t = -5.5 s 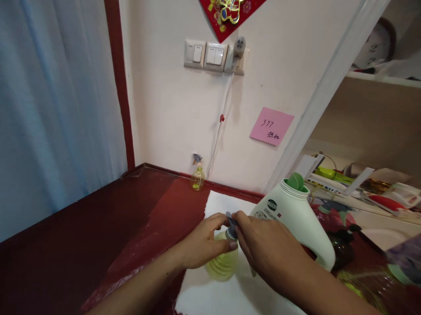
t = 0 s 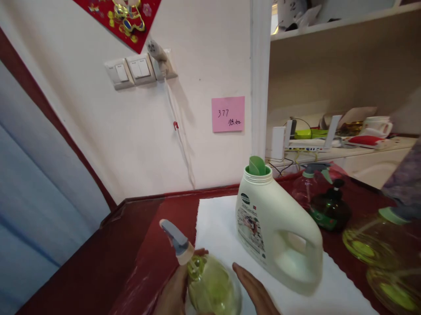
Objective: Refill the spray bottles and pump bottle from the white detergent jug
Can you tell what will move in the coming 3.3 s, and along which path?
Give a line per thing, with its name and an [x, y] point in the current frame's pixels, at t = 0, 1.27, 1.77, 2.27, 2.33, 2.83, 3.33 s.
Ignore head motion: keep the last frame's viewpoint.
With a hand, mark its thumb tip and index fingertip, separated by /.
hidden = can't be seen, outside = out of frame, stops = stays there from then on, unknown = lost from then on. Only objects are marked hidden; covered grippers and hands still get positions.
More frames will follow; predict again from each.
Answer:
small yellow-green spray bottle: hidden hidden hidden hidden [236, 305] [231, 293] [228, 299]
gray and peach trigger spray head with tube: hidden [93, 224] [150, 259] stops

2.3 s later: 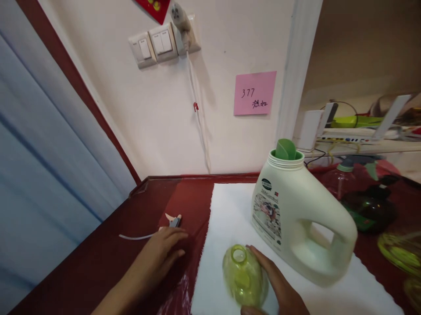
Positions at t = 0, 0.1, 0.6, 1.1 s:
small yellow-green spray bottle: hidden [244, 275] [240, 265] [238, 269]
left hand: [179, 246]/[187, 236] [182, 256]/[194, 248] [158, 272]/[166, 258] [169, 262]/[173, 238]

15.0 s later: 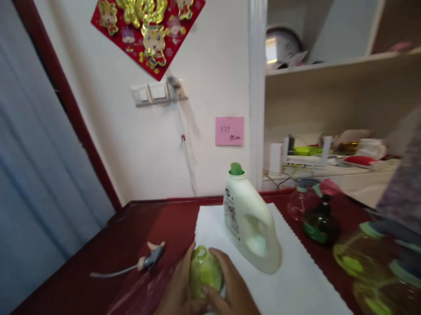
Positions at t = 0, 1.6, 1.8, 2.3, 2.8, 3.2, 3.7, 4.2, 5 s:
small yellow-green spray bottle: [205, 274] [205, 275] [205, 274] [205, 274] [205, 274] [205, 276] [202, 277] [202, 280] [198, 283]
gray and peach trigger spray head with tube: [153, 257] hidden [156, 206] [174, 211] [201, 228] [201, 224] [200, 252] stops
right hand: [209, 288]/[209, 251] [208, 300]/[210, 253] [207, 299]/[209, 253] [207, 299]/[208, 252] [208, 297]/[211, 249] [206, 243]/[186, 231] [202, 254]/[198, 256] [201, 256]/[198, 261] [199, 254]/[189, 258]

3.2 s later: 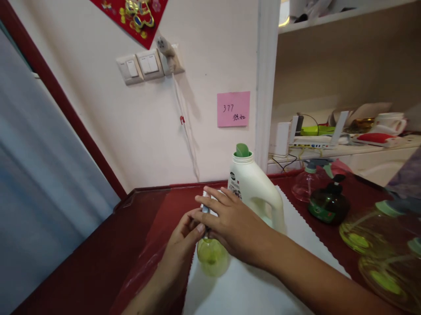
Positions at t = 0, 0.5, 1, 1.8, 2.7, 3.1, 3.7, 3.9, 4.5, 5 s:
small yellow-green spray bottle: [212, 256] [209, 256] [209, 258] [205, 261] [206, 258] [208, 257] [211, 259] [204, 262] [205, 262] [213, 260]
gray and peach trigger spray head with tube: [206, 208] [204, 235] [202, 236] [201, 235] [203, 232] [204, 232] [205, 231] [203, 231] [203, 230] [206, 228]
left hand: [205, 223]/[205, 209] [218, 255]/[213, 228] [219, 256]/[215, 234] [213, 244]/[209, 233] [218, 243]/[210, 233] [219, 247]/[210, 234] [217, 241]/[212, 235] [214, 242]/[215, 234] [217, 245]/[215, 237] [225, 242]/[214, 235]
right hand: [211, 226]/[191, 216] [208, 236]/[204, 237] [207, 237]/[204, 242] [205, 236]/[196, 240] [210, 232]/[211, 237] [211, 233]/[214, 237] [210, 233]/[214, 236] [212, 233]/[215, 236] stops

